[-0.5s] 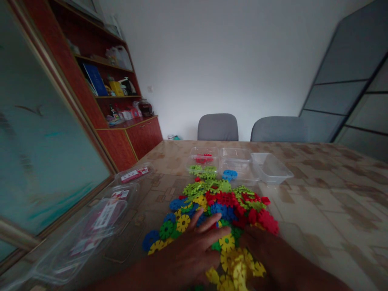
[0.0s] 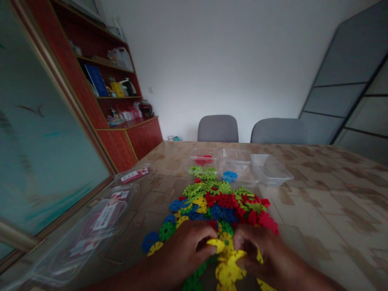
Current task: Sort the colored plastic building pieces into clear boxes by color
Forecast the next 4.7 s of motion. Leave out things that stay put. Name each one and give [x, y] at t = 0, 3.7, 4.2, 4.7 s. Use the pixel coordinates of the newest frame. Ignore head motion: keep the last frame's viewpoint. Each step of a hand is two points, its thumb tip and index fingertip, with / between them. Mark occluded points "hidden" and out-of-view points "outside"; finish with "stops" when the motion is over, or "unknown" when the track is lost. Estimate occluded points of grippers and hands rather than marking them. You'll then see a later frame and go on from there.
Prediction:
bunch of yellow flower-shaped pieces: [229, 254] [268, 177] stops
left hand: [214, 252]/[216, 249] [183, 202]/[189, 198] unknown
right hand: [245, 262]/[240, 255] [277, 173]/[273, 175] [273, 174]/[268, 175] [245, 281]/[234, 258]

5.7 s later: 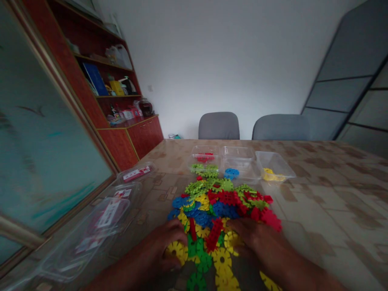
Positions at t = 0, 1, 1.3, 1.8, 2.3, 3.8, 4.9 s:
bunch of yellow flower-shaped pieces: [226, 257] [222, 255] [224, 262] [220, 265] [218, 260] [215, 259] [218, 254]
left hand: [183, 263]/[188, 250] [209, 258]/[208, 251] outside/[218, 290] [210, 282]/[207, 263] [208, 276]/[212, 239] [218, 282]/[213, 258] [201, 247]/[212, 228]
right hand: [242, 245]/[228, 235] [236, 233]/[231, 232] [232, 235]/[226, 224] [237, 273]/[236, 268] outside/[221, 252] [227, 270]/[220, 253] [229, 262]/[221, 256]

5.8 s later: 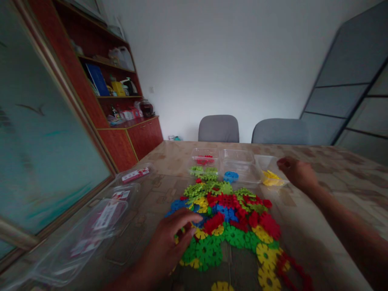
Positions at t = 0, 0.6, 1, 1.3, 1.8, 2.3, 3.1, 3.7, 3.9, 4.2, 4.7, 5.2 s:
bunch of flat red building pieces: [227, 201] [227, 201] [227, 201] [227, 201] [232, 207] [233, 209] [232, 216] [225, 217] [222, 215] [221, 222] [222, 224] [205, 145]
left hand: [193, 228]/[203, 224] [191, 230]/[202, 217] [203, 236]/[210, 218] [211, 250]/[221, 220] [212, 229]/[223, 220] [217, 251]/[220, 225] [213, 231]/[221, 215] [208, 230]/[215, 222] [206, 216]/[211, 208] [214, 219]/[220, 206] [218, 228]/[228, 212] [205, 147]/[208, 143]
right hand: [278, 164]/[277, 165] [252, 223]/[243, 223] [245, 211]/[238, 197] [240, 215]/[232, 209] [244, 212]/[236, 209] [240, 211]/[237, 202] [239, 211]/[238, 221] [229, 228]/[225, 199] [228, 233]/[222, 202] [235, 229]/[231, 220] [232, 222]/[233, 216] [239, 205]/[238, 208]

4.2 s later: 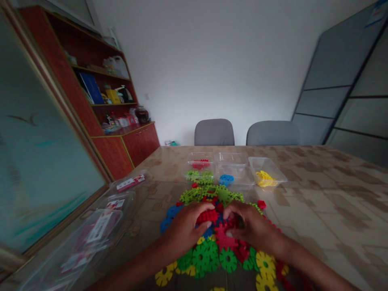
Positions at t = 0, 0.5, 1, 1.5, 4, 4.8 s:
bunch of flat red building pieces: [217, 226] [217, 228] [200, 150] [204, 162] stops
bunch of red gear and frame pieces: hidden hidden hidden [270, 233] hidden [244, 239]
left hand: [209, 223]/[216, 210] [214, 233]/[223, 216] [199, 151]/[203, 147] unknown
right hand: [231, 233]/[226, 223] [227, 226]/[228, 220] [233, 208]/[232, 211] [243, 198]/[241, 202] unknown

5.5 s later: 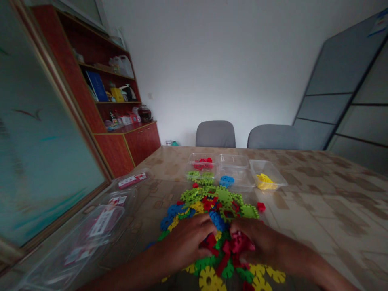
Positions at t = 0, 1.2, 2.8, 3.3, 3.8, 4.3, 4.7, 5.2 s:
bunch of red gear and frame pieces: [240, 244] [229, 238] [201, 161] stops
bunch of small red connector pieces: hidden hidden [215, 246] [215, 246] [216, 246] [216, 248] [218, 253] [218, 257]
bunch of small red blocks: hidden hidden [233, 234] [233, 234] [233, 234] [233, 233] [240, 232] [237, 242]
left hand: [211, 258]/[216, 238] [221, 256]/[221, 224] [199, 156]/[198, 157] [189, 203]/[196, 195] [215, 261]/[218, 250] [216, 261]/[223, 249] [218, 266]/[220, 257] [218, 275]/[219, 259]
right hand: [244, 258]/[234, 244] [228, 231]/[230, 230] [242, 202]/[240, 205] [238, 216]/[230, 218] [242, 220]/[237, 227] [242, 233]/[232, 234] [244, 229]/[236, 233] [238, 252]/[232, 245]

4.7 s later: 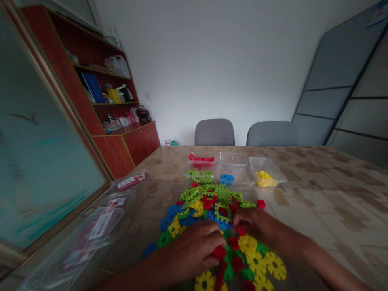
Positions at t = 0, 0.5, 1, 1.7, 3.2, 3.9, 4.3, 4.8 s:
bunch of small red connector pieces: [218, 252] [218, 256] [219, 260] [226, 273] [210, 240] [209, 237] [209, 239] [213, 228]
bunch of small red blocks: [240, 230] [238, 240] [257, 216] [253, 223] [239, 241] [237, 249] [241, 240] [229, 220]
left hand: [218, 265]/[221, 256] [219, 274]/[219, 258] [215, 269]/[219, 260] outside/[227, 276] [209, 257]/[216, 242] [207, 246]/[216, 238] [213, 258]/[218, 234] [221, 242]/[222, 222]
right hand: [244, 227]/[236, 232] [239, 250]/[232, 243] [260, 215]/[256, 221] [256, 227]/[251, 228] [245, 252]/[235, 246] [242, 260]/[232, 251] [243, 258]/[234, 245] [228, 223]/[232, 224]

